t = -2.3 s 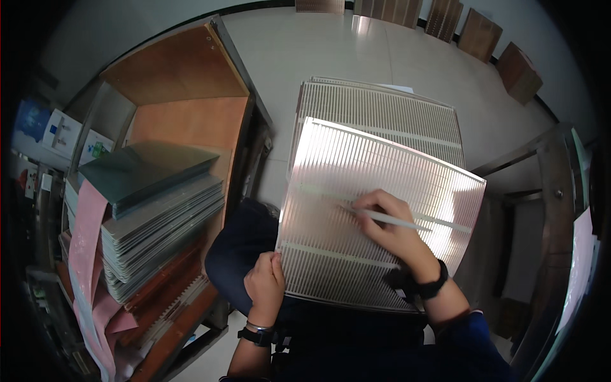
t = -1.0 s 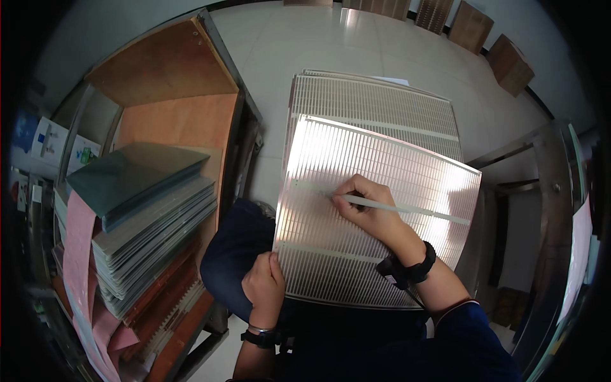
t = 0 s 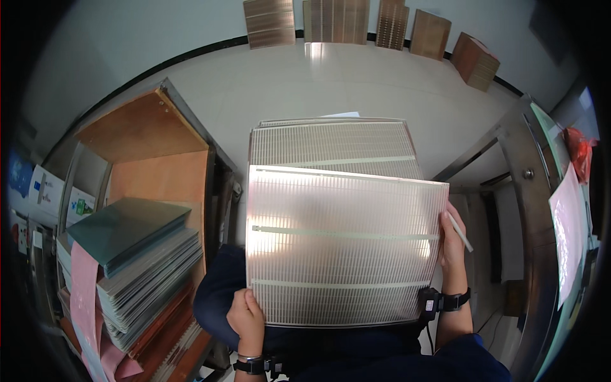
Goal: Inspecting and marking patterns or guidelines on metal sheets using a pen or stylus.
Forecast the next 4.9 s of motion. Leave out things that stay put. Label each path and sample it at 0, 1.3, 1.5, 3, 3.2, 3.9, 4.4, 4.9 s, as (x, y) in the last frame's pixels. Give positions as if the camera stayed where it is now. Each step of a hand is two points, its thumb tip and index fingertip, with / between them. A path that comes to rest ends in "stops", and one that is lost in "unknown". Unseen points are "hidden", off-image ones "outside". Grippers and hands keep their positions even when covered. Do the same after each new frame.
white pen: (459, 232) (432, 268) (433, 270) (176, 199) (172, 236) (428, 234) (432, 234) (470, 229)
striped copper sheet: (346, 248) (282, 195) (288, 198) (131, 188) (118, 235) (127, 228) stops
striped copper sheet: (332, 150) (332, 150) (332, 150) (332, 150) (332, 150) (336, 186) (329, 177) (343, 172)
left hand: (248, 291)/(250, 293) (232, 285)/(233, 264) (227, 283)/(227, 263) (232, 255)/(232, 246) (239, 252)/(240, 244) (250, 252)/(252, 241) (239, 266)/(237, 242) (244, 273)/(240, 247)
right hand: (448, 211)/(442, 200) (405, 262)/(392, 237) (404, 266)/(389, 237) (158, 194)/(162, 191) (164, 240)/(152, 228) (430, 213)/(430, 197) (431, 213)/(430, 197) (463, 211)/(459, 194)

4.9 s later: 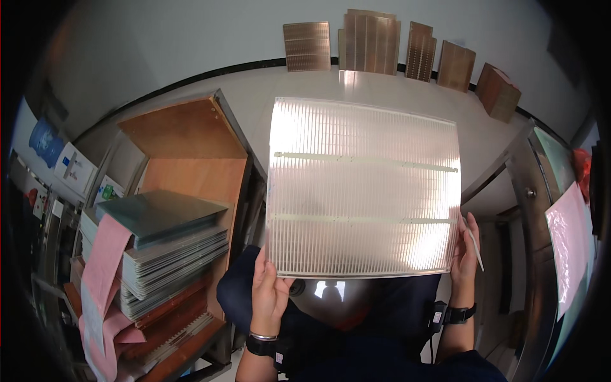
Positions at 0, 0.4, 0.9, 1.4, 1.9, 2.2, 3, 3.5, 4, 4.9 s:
white pen: (475, 246) (476, 246) (479, 250) (478, 252) (478, 250) (473, 248) (531, 254) (521, 263) (516, 249) (487, 270)
striped copper sheet: (365, 188) (367, 187) (371, 188) (353, 194) (355, 198) (348, 200) (510, 141) (511, 142) (429, 193) (410, 221)
striped copper sheet: hidden hidden hidden hidden hidden hidden (354, 208) (352, 209) (330, 232) (345, 199)
left hand: (268, 262)/(268, 240) (269, 267)/(269, 245) (269, 270)/(270, 249) (263, 268)/(262, 248) (261, 262)/(261, 244) (254, 258)/(254, 240) (268, 246)/(263, 232) (268, 245)/(265, 237) (321, 290)/(320, 274) (280, 252)/(274, 242)
right hand: (468, 229)/(466, 214) (471, 231)/(470, 214) (474, 234)/(474, 217) (472, 235)/(472, 217) (470, 236)/(469, 214) (465, 232)/(464, 212) (538, 214)/(537, 205) (535, 230)/(539, 223) (505, 232)/(498, 226) (476, 255)/(470, 247)

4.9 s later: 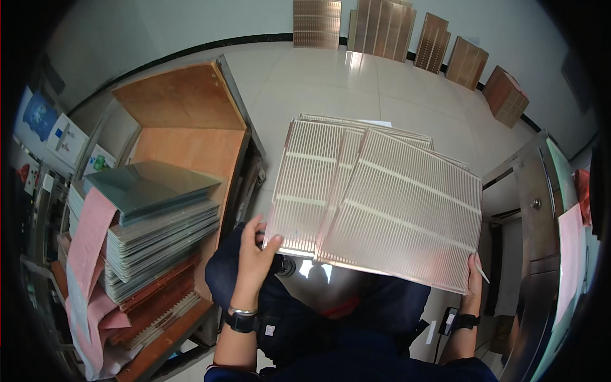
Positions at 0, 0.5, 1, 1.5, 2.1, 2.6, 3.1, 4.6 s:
white pen: (482, 272) (483, 277) (491, 287) (487, 312) (489, 298) (486, 258) (487, 251) (472, 281)
striped copper sheet: (406, 210) (412, 209) (423, 220) (447, 229) (425, 225) (416, 183) (435, 144) (398, 211)
striped copper sheet: (346, 181) (353, 178) (367, 183) (406, 187) (374, 178) (356, 138) (375, 106) (341, 156)
striped copper sheet: (305, 186) (304, 185) (319, 207) (368, 218) (344, 220) (334, 171) (347, 101) (317, 179)
striped copper sheet: hidden hidden hidden (301, 187) (301, 187) (301, 187) (356, 201) (298, 194)
left hand: (276, 234)/(269, 222) (257, 219)/(259, 215) (286, 270)/(290, 263) (338, 277)/(345, 272) (312, 272)/(319, 267) (286, 193)/(286, 184) (270, 217)/(272, 217) (306, 263)/(306, 241)
right hand: (473, 256)/(467, 246) (475, 258)/(470, 248) (481, 270)/(476, 261) (481, 295)/(478, 285) (478, 283)/(474, 273) (472, 233)/(463, 226) (480, 221)/(470, 210) (460, 267)/(455, 255)

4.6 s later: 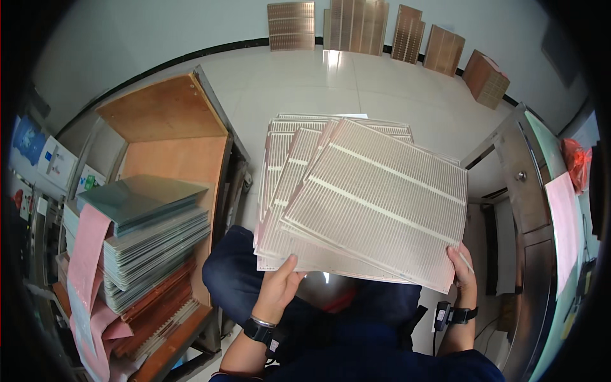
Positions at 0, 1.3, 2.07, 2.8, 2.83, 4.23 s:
white pen: (465, 262) (484, 204) (481, 248) (456, 276) (457, 277) (478, 303)
striped copper sheet: (382, 201) (431, 95) (383, 190) (371, 227) (371, 227) (404, 235)
striped copper sheet: (320, 153) (381, 101) (306, 130) (299, 177) (300, 177) (360, 169)
striped copper sheet: (298, 177) (349, 88) (289, 153) (283, 203) (284, 203) (342, 192)
striped copper sheet: hidden (337, 190) (254, 211) (275, 169) (276, 169) (335, 161)
left hand: (294, 258)/(293, 237) (258, 223)/(258, 215) (219, 236)/(243, 236) (284, 272)/(278, 248) (286, 273)/(280, 249) (311, 282)/(318, 272)
right hand: (451, 249)/(445, 238) (472, 163)/(459, 150) (468, 228)/(454, 225) (442, 268)/(440, 251) (443, 268)/(440, 252) (468, 283)/(461, 276)

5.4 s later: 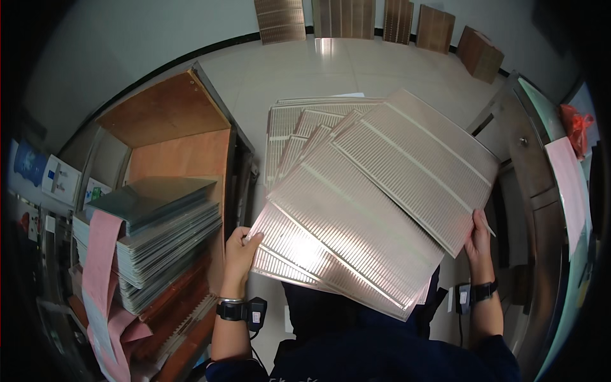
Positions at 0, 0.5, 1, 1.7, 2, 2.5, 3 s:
white pen: (490, 229) (475, 196) (473, 194) (495, 243) (564, 283) (586, 253) hidden
striped copper sheet: (420, 167) (408, 151) (409, 156) (413, 146) (415, 141) (416, 140) (408, 143)
striped copper sheet: (353, 220) (357, 223) (349, 226) (361, 213) (359, 205) (360, 202) (353, 200)
left hand: (260, 235)/(258, 234) (288, 256)/(287, 243) (358, 296)/(376, 264) (377, 308)/(389, 302) (361, 277)/(365, 279) (359, 272)/(363, 273) (359, 272)/(361, 270)
right hand: (478, 210)/(471, 202) (468, 183)/(470, 179) (464, 187)/(464, 185) (482, 234)/(478, 223) (572, 262)/(578, 251) unknown

